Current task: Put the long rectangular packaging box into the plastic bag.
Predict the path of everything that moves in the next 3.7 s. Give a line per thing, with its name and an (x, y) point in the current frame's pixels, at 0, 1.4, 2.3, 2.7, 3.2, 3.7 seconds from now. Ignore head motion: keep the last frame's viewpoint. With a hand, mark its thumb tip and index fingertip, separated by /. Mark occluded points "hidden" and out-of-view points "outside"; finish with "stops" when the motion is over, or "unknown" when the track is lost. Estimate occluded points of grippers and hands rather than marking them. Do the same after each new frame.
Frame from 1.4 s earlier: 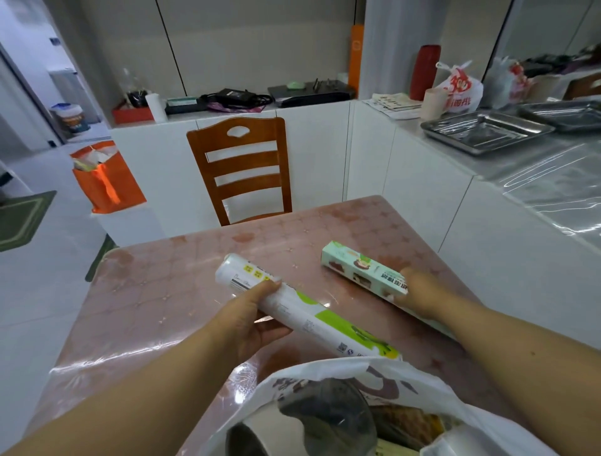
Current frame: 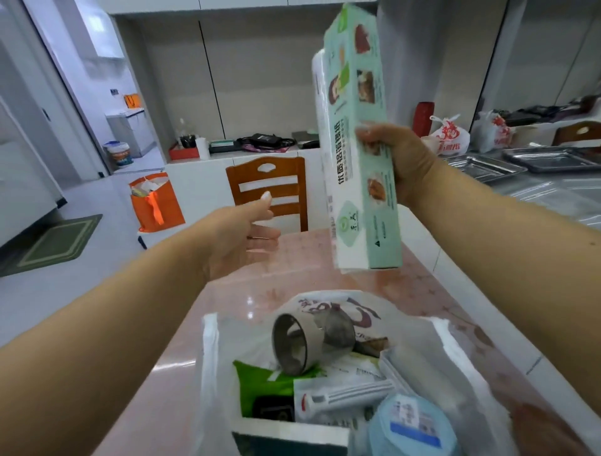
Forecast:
long mint-green packaging box: (364, 141) (299, 330) (352, 384) (337, 385) (339, 357) (342, 359)
white and green plastic wrap roll: (322, 141) (314, 295) (322, 427) (320, 430) (315, 405) hidden
white plastic shopping bag with cartoon print: (347, 395) (331, 419) (323, 427) (320, 417) (333, 387) (336, 389)
left hand: (274, 199)/(277, 218) (86, 312)/(175, 312) (181, 296)/(222, 335) (199, 306)/(220, 330) (200, 293)/(211, 305) (234, 281)/(233, 295)
right hand: (350, 139)/(334, 139) (333, 382)/(279, 268) (399, 318)/(427, 319) (485, 298)/(460, 259) (467, 214)/(446, 203) (334, 326)/(353, 305)

